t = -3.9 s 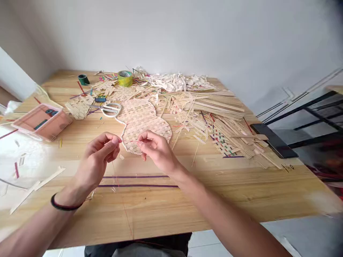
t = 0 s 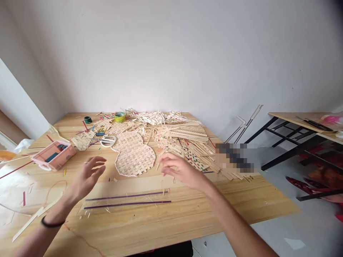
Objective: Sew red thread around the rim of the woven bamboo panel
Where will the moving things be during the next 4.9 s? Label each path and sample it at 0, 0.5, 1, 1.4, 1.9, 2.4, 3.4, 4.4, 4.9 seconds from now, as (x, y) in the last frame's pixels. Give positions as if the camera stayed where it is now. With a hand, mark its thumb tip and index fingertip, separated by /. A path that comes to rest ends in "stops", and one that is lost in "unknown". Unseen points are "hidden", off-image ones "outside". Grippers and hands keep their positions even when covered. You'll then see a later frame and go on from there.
gourd-shaped woven bamboo panel: (134, 155) (134, 155) (133, 156) (139, 160) (133, 155) (138, 156) (129, 135) (129, 130) (136, 119)
red thread with needle: (80, 239) (154, 205) (155, 204) (155, 209) (164, 208) (156, 214) (132, 179) (132, 164) (136, 162)
left hand: (109, 167)/(106, 163) (112, 155)/(110, 155) (114, 153)/(111, 153) (130, 166)/(124, 155) (116, 153)/(107, 145) (124, 179)/(132, 174) (121, 132)/(118, 135) (114, 110)/(115, 116) (118, 112)/(118, 115)
right hand: (160, 172)/(164, 180) (148, 166)/(151, 174) (149, 169)/(153, 177) (155, 179)/(158, 188) (184, 176)/(184, 187) (143, 162)/(139, 171) (137, 132)/(134, 152) (141, 109)/(138, 123) (156, 101)/(150, 113)

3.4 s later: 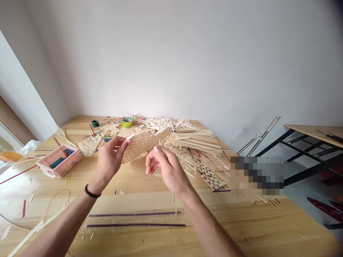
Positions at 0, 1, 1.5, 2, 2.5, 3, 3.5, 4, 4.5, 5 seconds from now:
gourd-shaped woven bamboo panel: (143, 145) (146, 144) (155, 132) (161, 125) (153, 127) (149, 127) (152, 122) (154, 121) (140, 121) (129, 115)
red thread with needle: (147, 200) (149, 182) (153, 180) (153, 175) (150, 174) (153, 181) (151, 179) (150, 175) (145, 172) (146, 165)
left hand: (132, 140)/(129, 143) (129, 117)/(128, 123) (134, 120)/(133, 122) (139, 126)/(138, 128) (138, 121)/(137, 127) (142, 126)/(141, 128) (142, 126)/(141, 129) (141, 125)/(141, 127) (138, 125)/(141, 126) (138, 126)/(143, 124)
right hand: (154, 143)/(147, 165) (161, 118)/(155, 133) (179, 109)/(168, 122) (186, 106)/(174, 116) (165, 119)/(152, 127) (147, 133)/(153, 151) (147, 130)/(153, 147) (143, 129)/(148, 147) (142, 124)/(143, 142) (150, 128)/(147, 141)

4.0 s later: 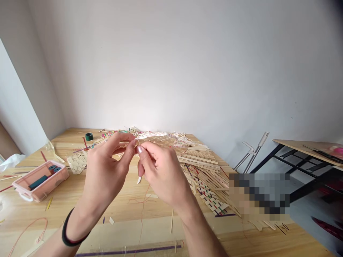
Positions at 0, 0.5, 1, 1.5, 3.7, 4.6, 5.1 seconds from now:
gourd-shaped woven bamboo panel: (149, 138) (134, 138) (123, 132) (139, 137) (130, 175) (131, 177) (131, 178)
red thread with needle: (143, 203) (137, 199) (139, 189) (150, 194) hidden (128, 240) (128, 247)
left hand: (135, 142)/(135, 144) (132, 143)/(135, 143) (132, 144)/(137, 141) (142, 150)/(145, 150) (121, 196)/(127, 192) (121, 201)/(124, 198) (121, 202)/(126, 197)
right hand: (137, 147)/(141, 167) (135, 142)/(137, 162) (144, 146)/(141, 160) (159, 135)/(158, 143) unknown

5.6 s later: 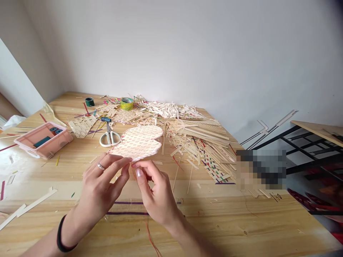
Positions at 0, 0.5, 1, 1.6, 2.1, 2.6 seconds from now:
red thread with needle: (147, 223) (144, 219) (146, 221) (145, 223) (148, 225) (149, 211)
left hand: (126, 166)/(132, 162) (125, 166)/(131, 162) (126, 166)/(132, 164) (129, 170)/(137, 168) stops
right hand: (137, 172)/(132, 171) (137, 171)/(132, 170) (137, 172)/(134, 176) (140, 170)/(138, 177) (136, 170)/(134, 177) (152, 161)/(148, 163)

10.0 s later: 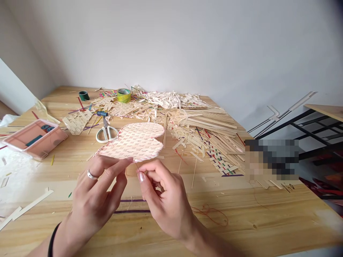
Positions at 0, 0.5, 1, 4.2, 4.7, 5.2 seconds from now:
red thread with needle: (136, 169) (138, 171) (135, 181) hidden hidden (170, 212)
left hand: (120, 170)/(132, 160) (124, 173)/(135, 165) (121, 172)/(135, 164) (110, 165)/(120, 173) (119, 163)/(129, 159) (126, 168)/(136, 166)

